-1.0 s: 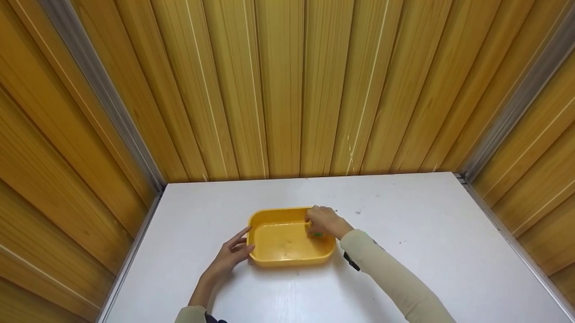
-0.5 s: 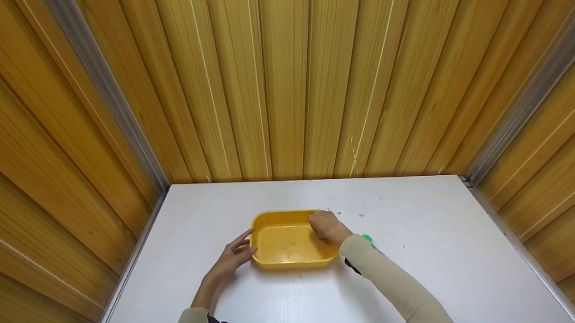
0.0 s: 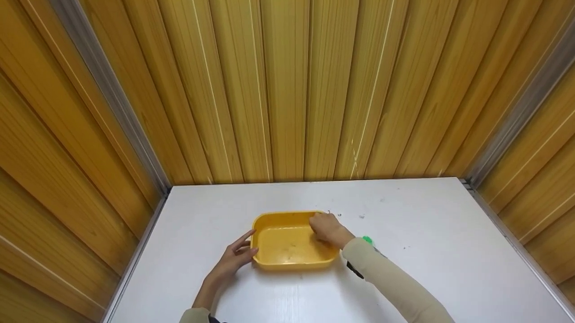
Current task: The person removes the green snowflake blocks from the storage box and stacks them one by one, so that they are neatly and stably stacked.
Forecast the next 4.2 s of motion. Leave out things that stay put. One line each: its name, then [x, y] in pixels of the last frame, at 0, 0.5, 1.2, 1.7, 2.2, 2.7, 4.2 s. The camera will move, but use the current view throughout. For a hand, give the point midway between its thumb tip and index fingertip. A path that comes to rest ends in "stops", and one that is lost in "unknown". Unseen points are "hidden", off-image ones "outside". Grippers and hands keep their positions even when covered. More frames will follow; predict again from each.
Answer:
green snowflake block: [314, 236] [310, 236] [301, 237] [300, 236] [307, 229] [325, 221] [368, 231]
right hand: [323, 235] [316, 239] [306, 240] [305, 240] [312, 233] [330, 226] [374, 235]

